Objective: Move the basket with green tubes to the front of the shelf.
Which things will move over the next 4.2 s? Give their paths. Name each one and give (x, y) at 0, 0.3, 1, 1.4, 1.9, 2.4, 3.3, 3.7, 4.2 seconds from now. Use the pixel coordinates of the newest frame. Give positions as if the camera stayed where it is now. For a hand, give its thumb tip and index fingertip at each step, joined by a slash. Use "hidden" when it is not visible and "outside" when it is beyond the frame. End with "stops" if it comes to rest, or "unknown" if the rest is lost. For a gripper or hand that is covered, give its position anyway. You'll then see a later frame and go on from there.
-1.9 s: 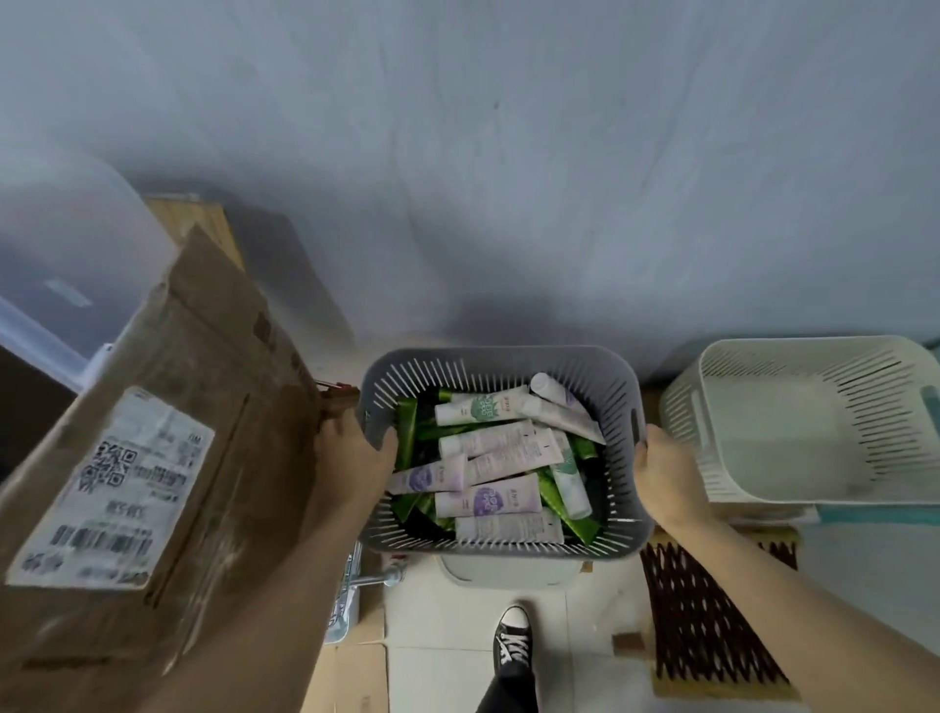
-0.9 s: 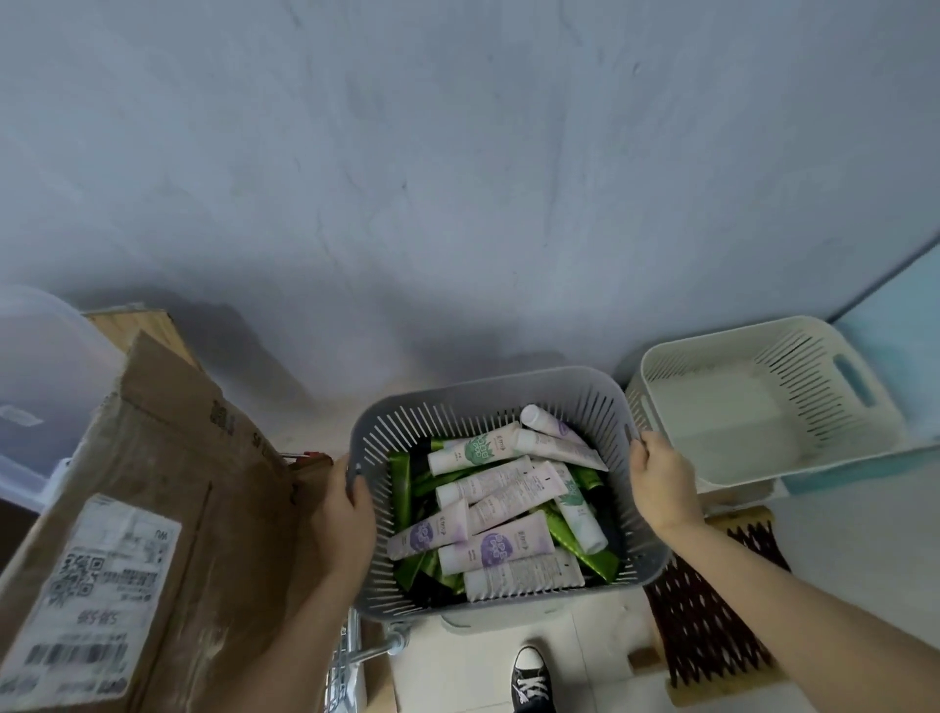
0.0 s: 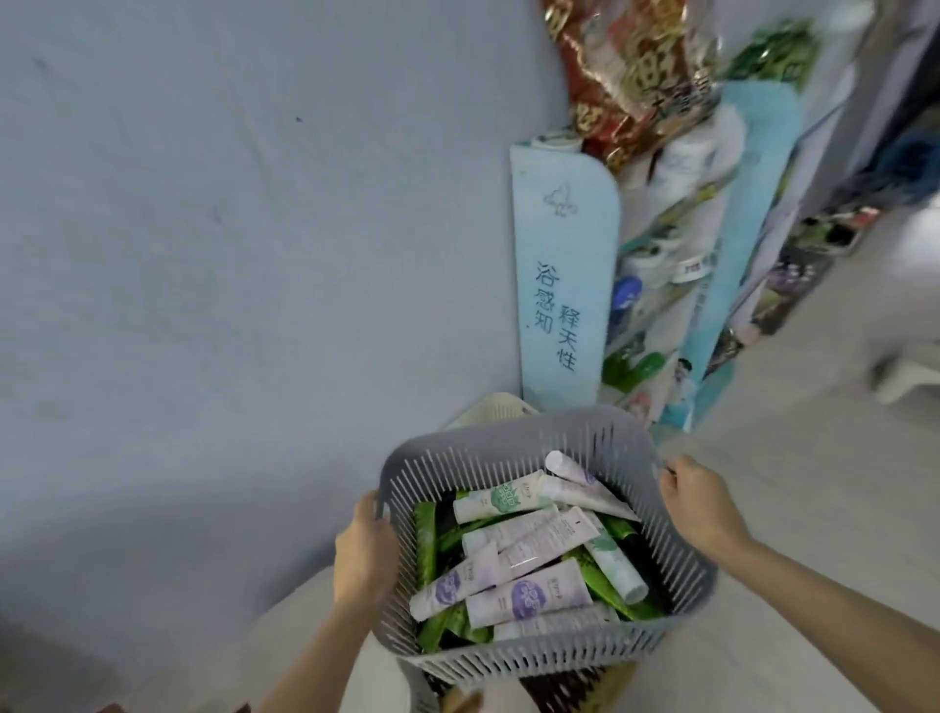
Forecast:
gray slotted plastic basket: (538, 544) (765, 559) outside outside outside outside outside outside outside
left hand: (377, 515)/(382, 488) (570, 481)/(567, 474) (920, 379)/(913, 394) outside outside outside outside outside outside
right hand: (665, 473)/(673, 494) (932, 516)/(935, 542) outside outside outside outside outside outside outside

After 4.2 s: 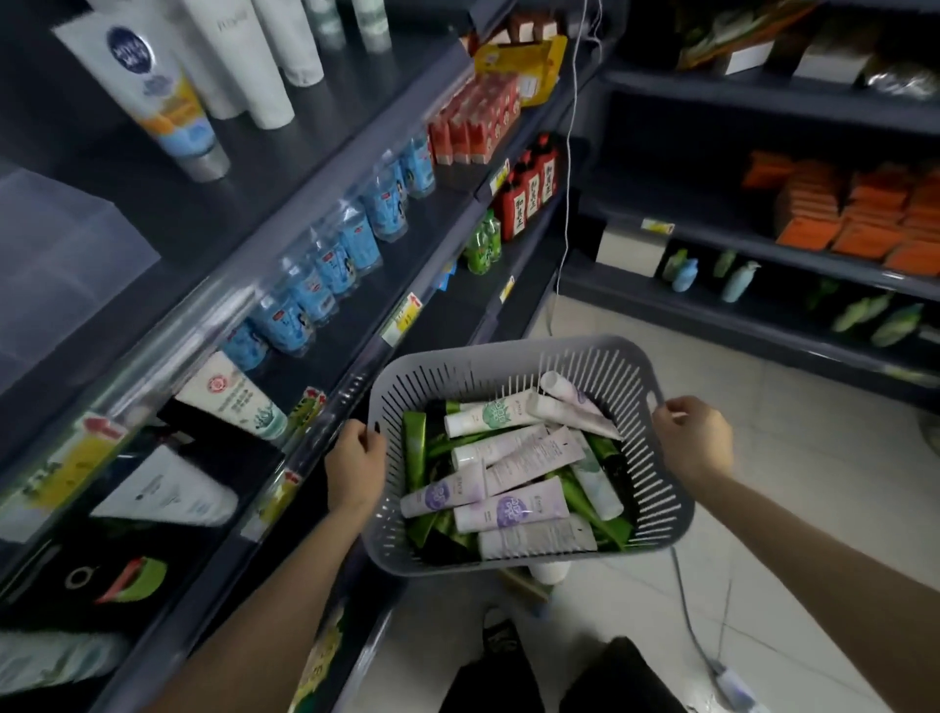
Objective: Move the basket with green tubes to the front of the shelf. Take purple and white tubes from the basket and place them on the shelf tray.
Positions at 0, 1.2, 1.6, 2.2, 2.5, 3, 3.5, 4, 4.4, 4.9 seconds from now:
gray slotted plastic basket: (526, 456) (525, 427) (530, 434) (513, 437) stops
pale pink tube with purple label: (444, 491) (444, 491) (444, 491) (471, 469) (470, 470) (452, 434) (405, 290) outside hidden hidden
pale pink tube with purple label: (535, 460) (535, 460) (535, 460) (522, 449) (518, 452) (523, 426) (499, 282) (32, 4) outside outside
left hand: (373, 431)/(373, 447) (384, 407)/(385, 427) (423, 425)/(409, 403) (450, 489)/(457, 470) (456, 472)/(455, 462) (459, 454)/(447, 439) (422, 311)/(411, 284) outside outside unknown
right hand: (660, 403)/(658, 412) (644, 369)/(646, 381) (637, 380)/(648, 389) (575, 444)/(544, 424) (561, 435)/(535, 422) (535, 413)/(552, 412) (498, 247)/(505, 248) outside unknown

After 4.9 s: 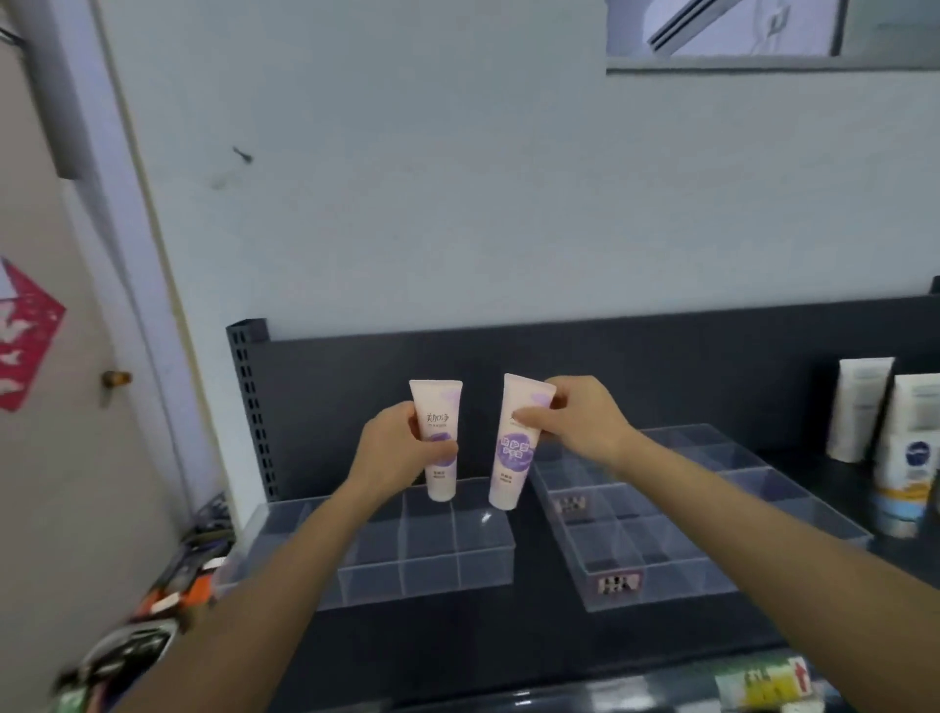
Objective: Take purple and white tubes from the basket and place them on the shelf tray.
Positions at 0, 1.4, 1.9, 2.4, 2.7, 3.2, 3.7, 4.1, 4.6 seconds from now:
pale pink tube with purple label: (438, 438) (419, 480) stops
pale pink tube with purple label: (517, 441) (479, 453) stops
pale pink tube with purple label: outside outside outside outside outside outside outside outside (926, 615)
left hand: (454, 450)/(441, 427) (466, 454)/(428, 393) (818, 601)/(794, 558) outside outside outside outside outside (932, 673)/(899, 624)
right hand: (519, 416)/(527, 418) (518, 438)/(531, 401) (870, 596)/(862, 563) outside outside outside outside outside outside

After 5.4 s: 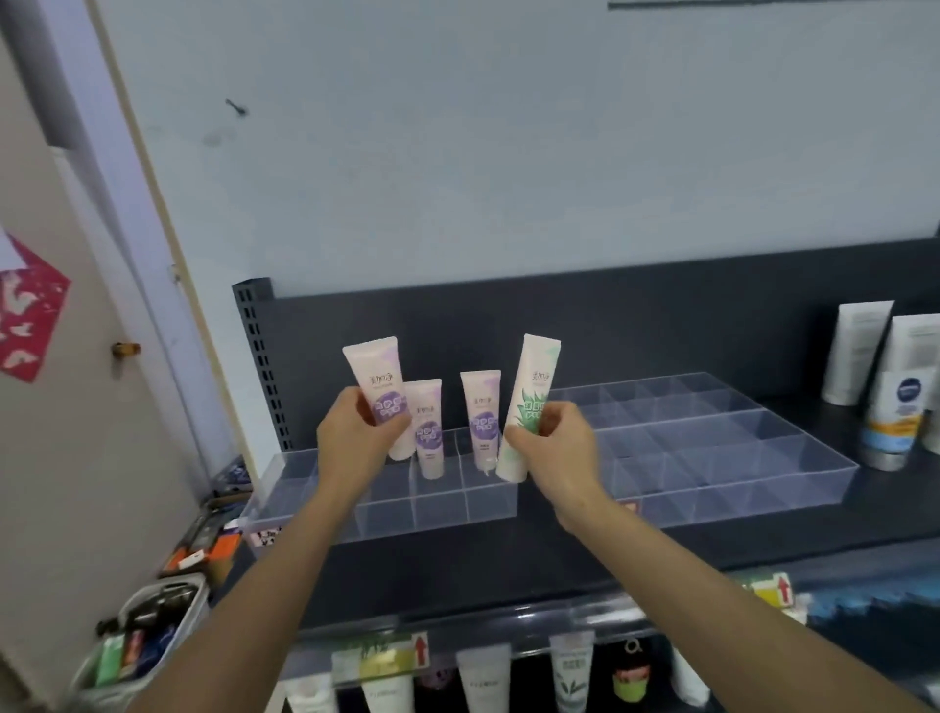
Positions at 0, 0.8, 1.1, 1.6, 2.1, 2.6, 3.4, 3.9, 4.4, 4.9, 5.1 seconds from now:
pale pink tube with purple label: (383, 397) (388, 432) (384, 432) (385, 432) (383, 417) stops
white tube with green leaf label: (529, 407) (486, 437) (486, 439) (489, 441) stops
white tube with green leaf label: outside outside outside outside outside outside outside outside outside outside (921, 493)
left hand: (406, 416)/(383, 399) (403, 450)/(385, 431) (401, 446)/(378, 432) (401, 426)/(361, 394) (611, 444)/(596, 407) outside outside outside outside outside (937, 545)/(934, 491)
right hand: (508, 426)/(532, 408) (473, 459)/(497, 443) (471, 460)/(497, 443) (473, 454)/(511, 428) (665, 446)/(677, 415) outside outside outside outside outside outside

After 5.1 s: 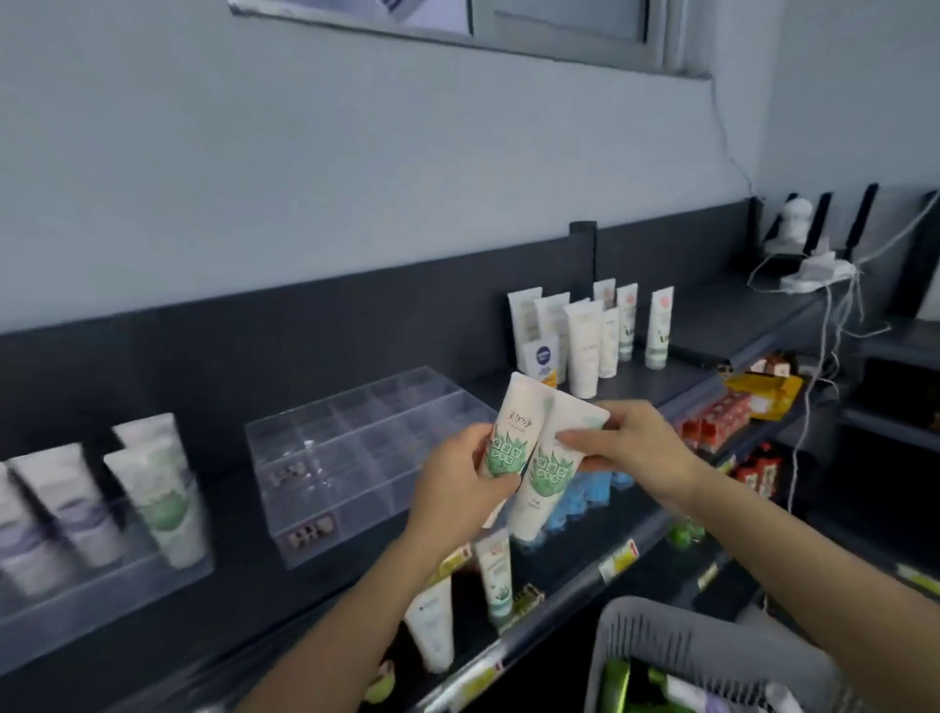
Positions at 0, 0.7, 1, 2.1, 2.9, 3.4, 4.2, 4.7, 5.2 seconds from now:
white tube with green leaf label: (513, 440) outside outside outside stops
white tube with green leaf label: (552, 468) (71, 506) (7, 495) (84, 537) stops
pale pink tube with purple label: (698, 697) (698, 697) (698, 697) (698, 697) (698, 697) (698, 697) (735, 712) (729, 703) (690, 624)
white tube with green leaf label: outside outside outside outside outside outside outside outside (752, 650)
left hand: (516, 478)/(512, 437) (6, 539)/outside outside outside (523, 535)/(525, 501) (722, 660)/(705, 637) outside/(712, 700) (688, 697)/(692, 685) (671, 645)/(666, 640)
right hand: (562, 441)/(554, 433) (62, 470)/(80, 460) outside/(9, 449) (16, 460)/(26, 433) (570, 514)/(570, 505) (838, 705)/(821, 704) outside outside (779, 659)/(782, 661)

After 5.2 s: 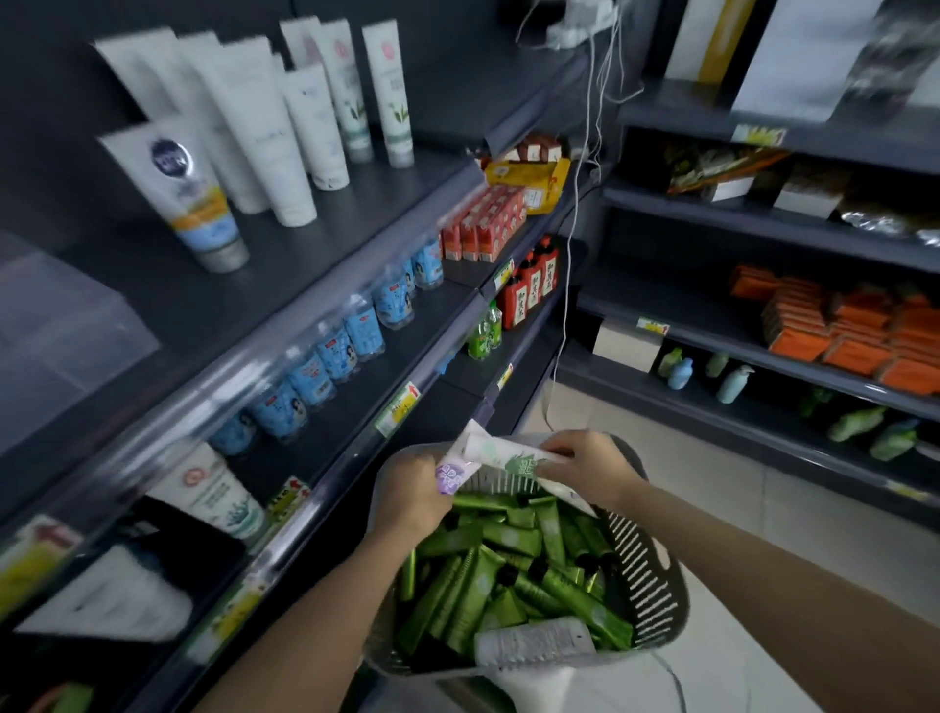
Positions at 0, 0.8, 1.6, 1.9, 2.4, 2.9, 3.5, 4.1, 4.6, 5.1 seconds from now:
pale pink tube with purple label: (457, 465) outside hidden hidden hidden hidden hidden hidden hidden hidden
white tube with green leaf label: (519, 460) outside hidden hidden hidden hidden hidden hidden hidden hidden
left hand: (445, 487)/(440, 483) outside unknown
right hand: (537, 465)/(541, 464) outside/(11, 214) unknown

